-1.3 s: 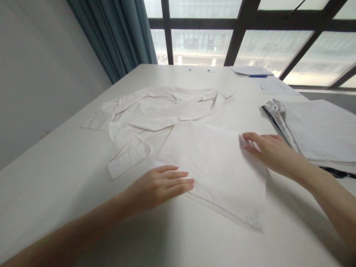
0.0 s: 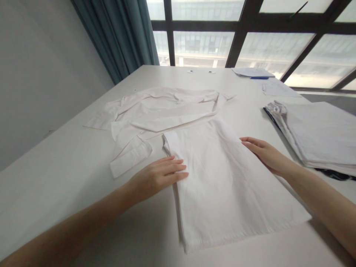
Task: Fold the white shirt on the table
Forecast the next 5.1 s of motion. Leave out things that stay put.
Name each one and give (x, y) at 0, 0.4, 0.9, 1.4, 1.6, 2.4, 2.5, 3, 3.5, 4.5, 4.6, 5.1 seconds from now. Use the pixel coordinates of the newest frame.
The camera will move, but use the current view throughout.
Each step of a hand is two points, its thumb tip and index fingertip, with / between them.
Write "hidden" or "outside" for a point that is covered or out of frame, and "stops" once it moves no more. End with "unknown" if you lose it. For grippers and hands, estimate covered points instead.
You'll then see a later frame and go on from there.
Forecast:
folded white shirt: (222, 177) (222, 172) (222, 173) (221, 173) (221, 173) (223, 174) (223, 174) (222, 175) (216, 179) stops
left hand: (177, 178)/(187, 177) (176, 179)/(187, 176) (182, 201)/(192, 200) (184, 198)/(190, 198) (184, 182)/(188, 180) (180, 171)/(183, 152) (181, 170)/(182, 150) (183, 177)/(181, 150) (180, 159)/(180, 145) (188, 154)/(185, 136) (188, 154)/(186, 136) (183, 148)/(186, 136)
right hand: (241, 142)/(235, 144) (241, 142)/(243, 137) (239, 143)/(239, 137) (241, 143)/(240, 135) (223, 182)/(210, 175) (217, 228)/(191, 220) (218, 229)/(192, 223) (219, 200)/(199, 191) (215, 217)/(198, 186) (214, 150)/(213, 137) (210, 162)/(205, 147) (192, 236)/(170, 209)

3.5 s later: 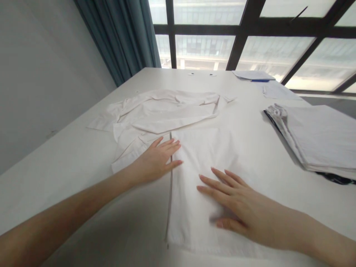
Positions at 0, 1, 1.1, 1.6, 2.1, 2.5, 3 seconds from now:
left hand: (181, 161)/(181, 147) (189, 156)/(186, 138) (189, 156)/(187, 138) (184, 150)/(187, 138) (188, 156)/(187, 138) (202, 178)/(201, 156) (205, 188)/(203, 158)
right hand: (216, 219)/(199, 188) (215, 152)/(213, 139) (211, 164)/(205, 149) (193, 239)/(171, 211) (218, 181)/(205, 173) (222, 170)/(214, 154) (228, 210)/(216, 184)

